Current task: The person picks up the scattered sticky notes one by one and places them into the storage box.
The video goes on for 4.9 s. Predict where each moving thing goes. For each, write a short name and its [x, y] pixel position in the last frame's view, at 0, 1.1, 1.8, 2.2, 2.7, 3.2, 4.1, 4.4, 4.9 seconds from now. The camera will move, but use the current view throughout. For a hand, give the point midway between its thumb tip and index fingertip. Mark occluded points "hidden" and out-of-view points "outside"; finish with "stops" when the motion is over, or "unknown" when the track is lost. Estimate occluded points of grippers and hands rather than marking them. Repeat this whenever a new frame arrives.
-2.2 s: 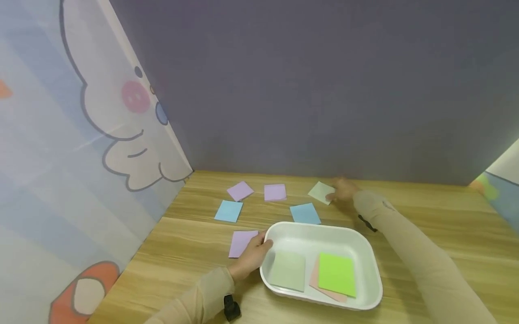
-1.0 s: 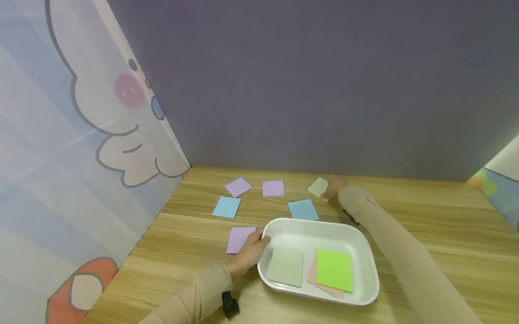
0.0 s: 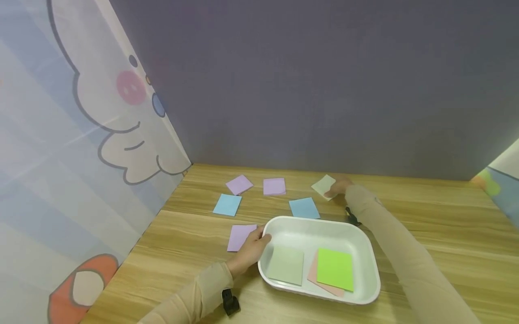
pale green sticky note pad: [325, 187] [329, 188] [330, 181] [333, 178] [338, 179] [337, 180] [337, 186] [336, 190] [335, 199]
right hand: [332, 189] [337, 192] [338, 187] [341, 183] [344, 184] [344, 186] [344, 190] [342, 196] [341, 204]

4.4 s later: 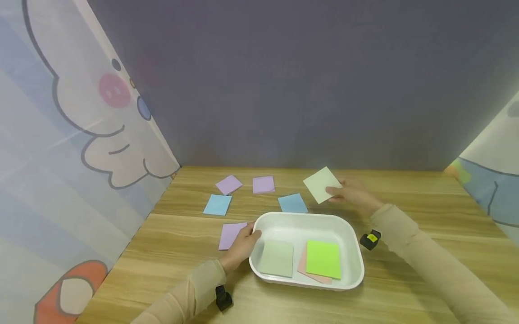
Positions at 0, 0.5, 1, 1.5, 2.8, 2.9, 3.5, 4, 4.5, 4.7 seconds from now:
pale green sticky note pad: [323, 184] [322, 193] [322, 198] [321, 209] [319, 224] [319, 225] [314, 235] [313, 241] stops
right hand: [329, 190] [328, 198] [328, 204] [329, 214] [324, 227] [324, 228] [319, 237] [319, 245] stops

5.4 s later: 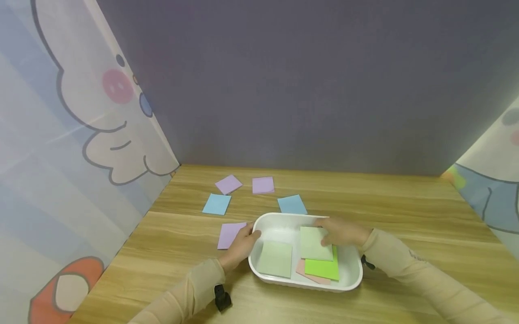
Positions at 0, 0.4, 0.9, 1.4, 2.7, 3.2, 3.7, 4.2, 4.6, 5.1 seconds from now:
right hand: [318, 242] [318, 244] [319, 249] [321, 251] [320, 227] [316, 205] [305, 202] [296, 205] [296, 211] [296, 210]

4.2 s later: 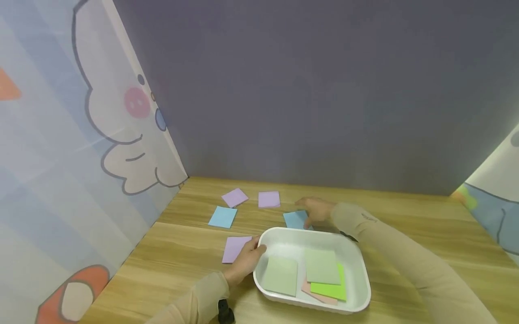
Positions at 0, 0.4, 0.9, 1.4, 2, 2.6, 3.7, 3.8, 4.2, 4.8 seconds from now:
blue sticky note pad: [297, 221] [297, 221] [296, 220] [300, 219] [300, 218] [301, 220] [306, 221] [308, 221] [313, 218] [315, 215]
right hand: [301, 219] [301, 225] [300, 224] [303, 222] [304, 221] [305, 222] [308, 229] [309, 227] [315, 220] [316, 216]

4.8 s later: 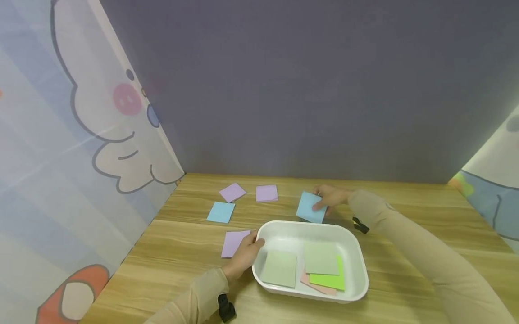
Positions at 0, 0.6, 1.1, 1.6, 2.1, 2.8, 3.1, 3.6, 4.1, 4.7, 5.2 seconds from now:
blue sticky note pad: [312, 208] [316, 208] [311, 203] [308, 204] [303, 211] [294, 229] [291, 234] [288, 247] [288, 254] stops
right hand: [315, 209] [320, 210] [316, 199] [315, 201] [308, 209] [297, 225] [293, 230] [289, 243] [288, 253] stops

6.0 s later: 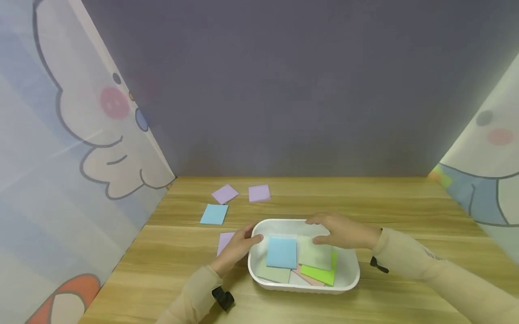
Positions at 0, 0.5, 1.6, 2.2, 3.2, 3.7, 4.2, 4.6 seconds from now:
left hand: [260, 232] [242, 239] [222, 246] [208, 230] [226, 253] [232, 252] [230, 253] [227, 250]
right hand: [311, 235] [330, 218] [332, 228] stops

